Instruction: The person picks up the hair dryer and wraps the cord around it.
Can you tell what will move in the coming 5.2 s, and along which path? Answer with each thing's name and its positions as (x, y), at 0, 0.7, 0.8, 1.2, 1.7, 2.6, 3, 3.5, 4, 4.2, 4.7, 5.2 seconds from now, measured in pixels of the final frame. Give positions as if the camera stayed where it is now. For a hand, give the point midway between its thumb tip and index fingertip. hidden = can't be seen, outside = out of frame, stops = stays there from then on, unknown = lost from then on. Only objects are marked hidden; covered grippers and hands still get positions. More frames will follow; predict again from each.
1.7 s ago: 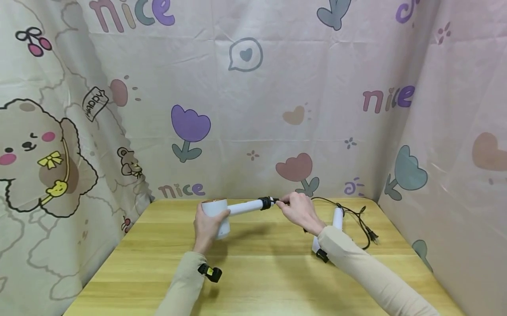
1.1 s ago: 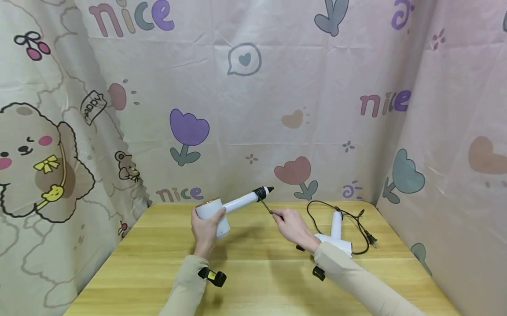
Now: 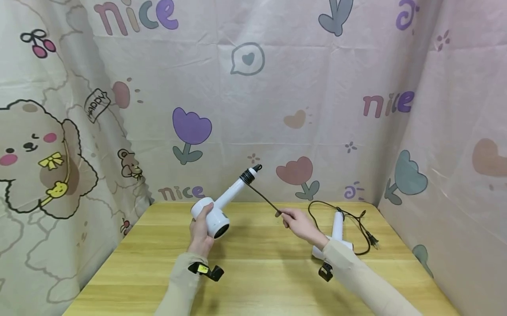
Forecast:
white hair dryer with black cord: (221, 205) (231, 217) (233, 220) (239, 225) (239, 229) (234, 227) (229, 218) (227, 207) (231, 207) (235, 209) (238, 222) (239, 228)
left hand: (202, 208) (215, 216) (218, 218) (225, 222) (226, 223) (218, 221) (212, 213) (210, 204) (215, 205) (218, 206) (224, 216) (227, 218)
right hand: (273, 218) (288, 224) (291, 220) (293, 202) (288, 192) (276, 200) (273, 212) (269, 213) (270, 216) (272, 214) (276, 215) (268, 217)

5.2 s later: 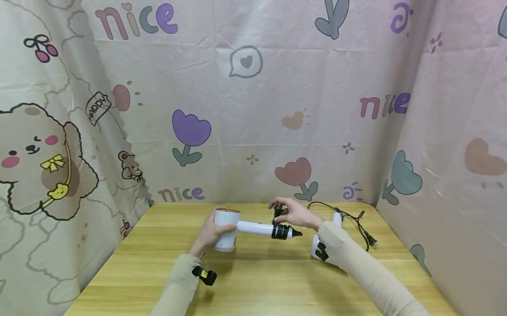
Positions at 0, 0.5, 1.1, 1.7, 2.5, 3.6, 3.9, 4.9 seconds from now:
white hair dryer with black cord: (238, 228) (237, 229) (234, 235) stops
left hand: (226, 219) (224, 221) (220, 226) (218, 230) (217, 229) (215, 227) (213, 224) (235, 225)
right hand: (267, 218) (260, 215) (254, 226) (251, 228) (250, 232) (250, 235) (252, 231) (295, 226)

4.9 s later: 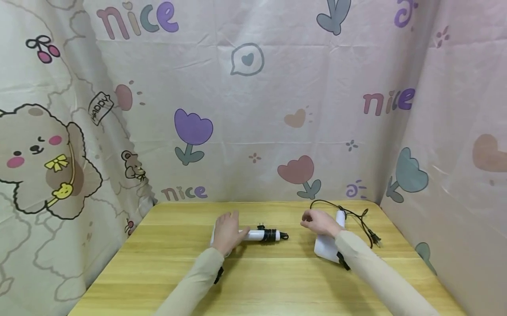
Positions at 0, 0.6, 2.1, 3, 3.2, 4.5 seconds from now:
white hair dryer with black cord: (336, 240) (336, 240) (337, 242) (328, 245) (325, 242) (289, 212)
left hand: (238, 223) (267, 228) (331, 252) (323, 259) (320, 257) (280, 224)
right hand: (298, 225) (325, 219) (341, 226) (340, 225) (341, 217) (315, 190)

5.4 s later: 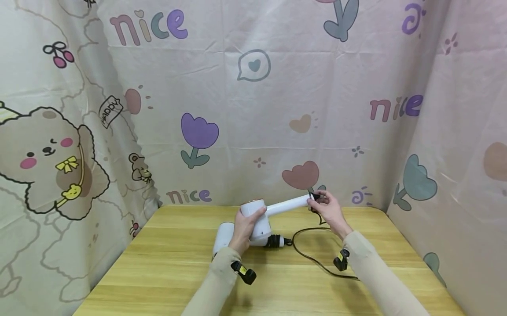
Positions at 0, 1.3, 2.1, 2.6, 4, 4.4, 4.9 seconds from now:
white hair dryer with black cord: (266, 214) (254, 214) (251, 219) (254, 218) (255, 212) (253, 212) (250, 215)
left hand: (252, 207) (240, 205) (238, 211) (240, 209) (239, 205) (238, 207) (235, 210)
right hand: (307, 198) (294, 215) (286, 227) (291, 221) (292, 208) (292, 211) (291, 215)

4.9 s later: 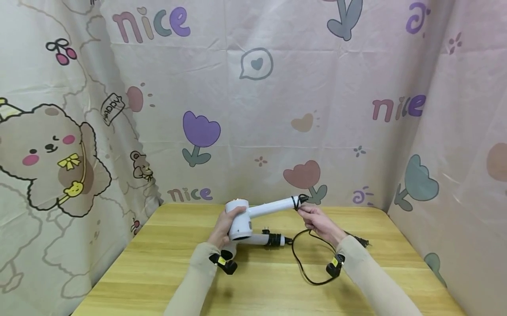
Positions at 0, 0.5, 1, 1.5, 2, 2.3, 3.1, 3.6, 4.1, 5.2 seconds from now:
white hair dryer with black cord: (251, 214) (248, 220) (249, 223) (247, 219) (246, 219) (246, 218) (243, 206) (243, 204) (250, 213) (254, 221)
left hand: (236, 208) (236, 212) (237, 217) (234, 213) (232, 211) (232, 211) (228, 201) (227, 200) (238, 209) (242, 213)
right hand: (293, 214) (295, 220) (289, 219) (288, 215) (285, 215) (287, 213) (287, 203) (297, 213) (305, 205) (295, 189)

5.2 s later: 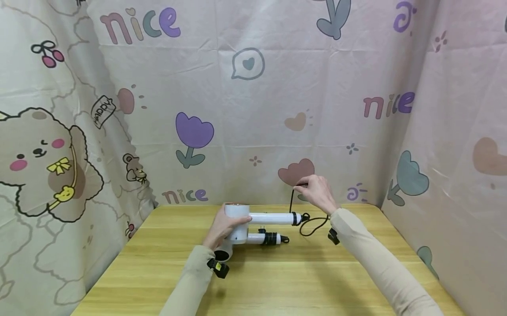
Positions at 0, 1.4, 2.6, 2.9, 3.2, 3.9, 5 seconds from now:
white hair dryer with black cord: (250, 220) (241, 208) (239, 206) (243, 209) (249, 215) (252, 224) (251, 227)
left hand: (237, 213) (225, 203) (223, 204) (231, 207) (237, 212) (242, 222) (239, 219)
right hand: (290, 188) (287, 203) (300, 221) (302, 217) (303, 207) (296, 192) (292, 192)

